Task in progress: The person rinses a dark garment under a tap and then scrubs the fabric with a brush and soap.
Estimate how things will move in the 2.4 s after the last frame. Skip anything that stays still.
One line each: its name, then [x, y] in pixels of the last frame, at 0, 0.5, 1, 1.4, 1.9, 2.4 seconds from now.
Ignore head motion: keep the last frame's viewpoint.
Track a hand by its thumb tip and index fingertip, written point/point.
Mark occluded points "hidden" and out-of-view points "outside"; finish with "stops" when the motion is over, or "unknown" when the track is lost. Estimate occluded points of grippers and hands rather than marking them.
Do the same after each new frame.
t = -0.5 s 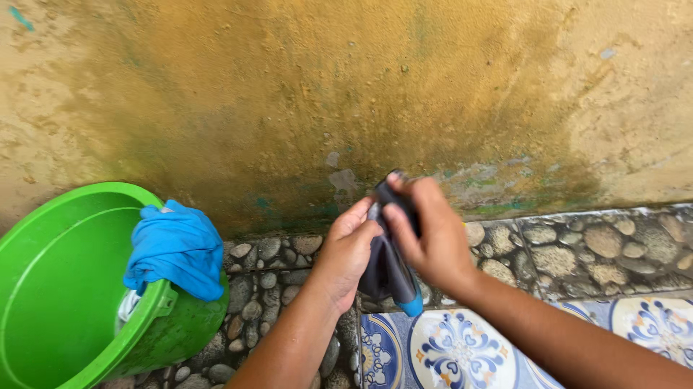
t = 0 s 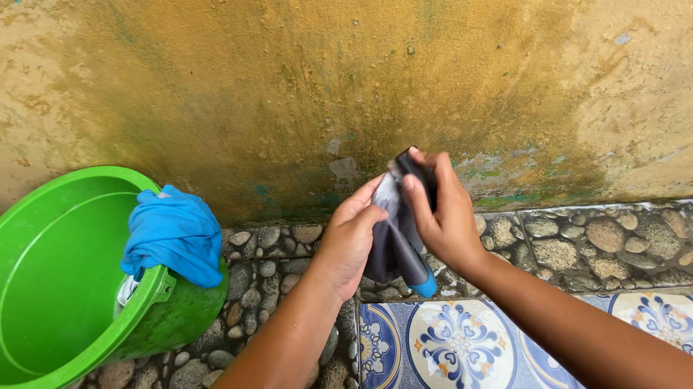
left hand: [382, 211]/[392, 178] [390, 213]/[400, 180] [392, 212]/[405, 185] [394, 211]/[406, 181] [394, 211]/[404, 184] [392, 213]/[404, 188]

